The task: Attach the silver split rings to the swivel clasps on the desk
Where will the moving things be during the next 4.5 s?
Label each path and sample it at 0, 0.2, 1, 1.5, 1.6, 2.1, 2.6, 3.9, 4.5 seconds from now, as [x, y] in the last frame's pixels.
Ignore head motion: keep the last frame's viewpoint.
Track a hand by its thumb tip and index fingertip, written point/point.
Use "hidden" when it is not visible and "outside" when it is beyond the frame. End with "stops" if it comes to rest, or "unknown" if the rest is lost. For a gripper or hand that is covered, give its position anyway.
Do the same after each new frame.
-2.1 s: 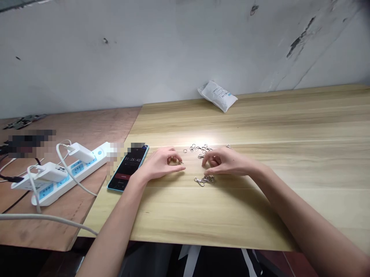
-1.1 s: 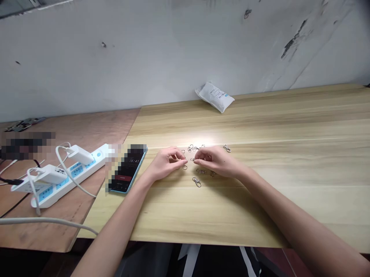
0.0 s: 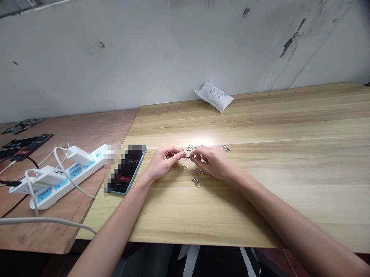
silver split ring: [185, 155] [186, 155] [189, 158] [188, 163] [188, 164] [188, 162] hidden [186, 160] [183, 152]
silver split ring: [184, 167] [184, 167] hidden hidden hidden hidden [185, 168] hidden [177, 168]
left hand: [186, 154]/[186, 157] [187, 155]/[187, 159] [190, 160]/[191, 162] [190, 164]/[192, 164] [190, 165]/[191, 166] [189, 163]/[190, 165] [185, 170]/[186, 167] [187, 162]/[187, 161] [183, 152]/[181, 146]

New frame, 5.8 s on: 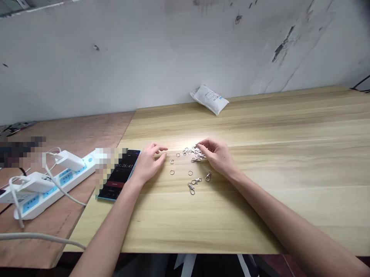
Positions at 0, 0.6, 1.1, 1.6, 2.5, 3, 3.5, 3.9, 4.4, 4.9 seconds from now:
silver swivel clasp: [197, 146] [190, 153] [183, 162] [181, 163] [181, 165] [185, 157] [185, 157] [185, 161] [185, 161] [186, 158]
silver split ring: [172, 162] [177, 160] [179, 156] [178, 155] [178, 156] [182, 161] stops
left hand: [167, 154]/[168, 152] [177, 161]/[179, 161] [180, 156]/[178, 156] [178, 155]/[177, 154] [179, 157]/[178, 159] [182, 163]/[183, 165] stops
right hand: [198, 145]/[198, 149] [193, 152]/[192, 155] [186, 160]/[185, 164] [183, 162]/[183, 167] [183, 164]/[183, 169] [186, 156]/[186, 159] [187, 155]/[186, 158] [186, 159]/[185, 161] [186, 159]/[184, 162] [187, 155]/[187, 158]

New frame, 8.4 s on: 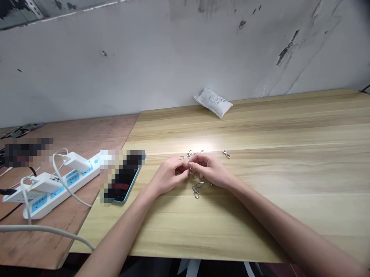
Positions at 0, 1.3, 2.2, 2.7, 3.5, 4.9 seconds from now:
silver split ring: [189, 170] [189, 170] [190, 165] [189, 162] stops
left hand: [188, 171]/[189, 174] [188, 171]/[189, 176] [190, 168]/[188, 171] [188, 164]/[189, 164] [189, 164]/[190, 165] [189, 163]/[186, 160]
right hand: [188, 164]/[189, 169] [189, 166]/[190, 171] [192, 157]/[192, 160] [193, 155]/[194, 160] [189, 165]/[189, 168] [190, 167]/[190, 172]

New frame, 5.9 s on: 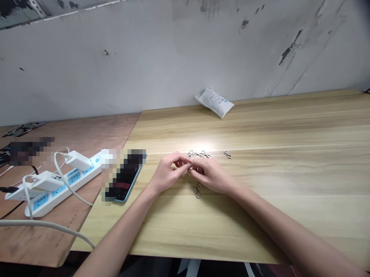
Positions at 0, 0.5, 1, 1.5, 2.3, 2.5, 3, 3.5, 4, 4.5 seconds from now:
silver swivel clasp: [190, 168] [190, 168] [191, 166] [191, 167] [191, 166] [190, 163] [190, 159] [191, 159] [187, 165] [189, 164]
right hand: [192, 170]/[191, 175] [193, 171]/[190, 174] [193, 170]/[190, 174] [193, 171]/[192, 176] [191, 170]/[194, 177] [191, 166]/[190, 171] [191, 159]/[190, 165] [192, 158]/[192, 164] [188, 167]/[192, 173] [189, 165]/[196, 173]

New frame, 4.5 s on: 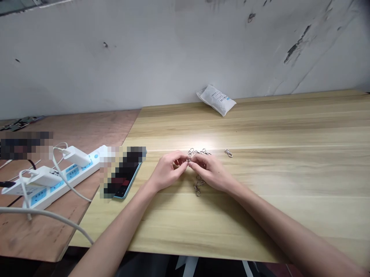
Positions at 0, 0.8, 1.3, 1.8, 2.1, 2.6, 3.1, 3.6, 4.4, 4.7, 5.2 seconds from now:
silver swivel clasp: [190, 162] [192, 161] [192, 162] [192, 158] [193, 158] [192, 158] [190, 160] [191, 160] [204, 141] [212, 136] [208, 140]
silver split ring: [188, 162] [189, 160] [189, 160] [188, 158] [189, 157] [189, 157] [187, 160] [188, 161] hidden hidden [197, 153]
left hand: [187, 163]/[191, 162] [188, 161]/[191, 161] [188, 160]/[189, 162] [187, 161]/[187, 164] [187, 159]/[185, 162] [188, 159]/[187, 154] [187, 161]/[185, 159] [188, 159]/[189, 162] [200, 168]/[203, 167] [216, 166]/[215, 169] [197, 155]/[197, 156]
right hand: [190, 163]/[196, 171] [193, 164]/[198, 171] [194, 166]/[198, 171] [196, 158]/[192, 159] [195, 159]/[190, 159] [194, 160]/[188, 162] [194, 161]/[186, 162] [194, 162]/[186, 163] [207, 142]/[203, 146] [215, 138]/[211, 139] [210, 140]/[206, 144]

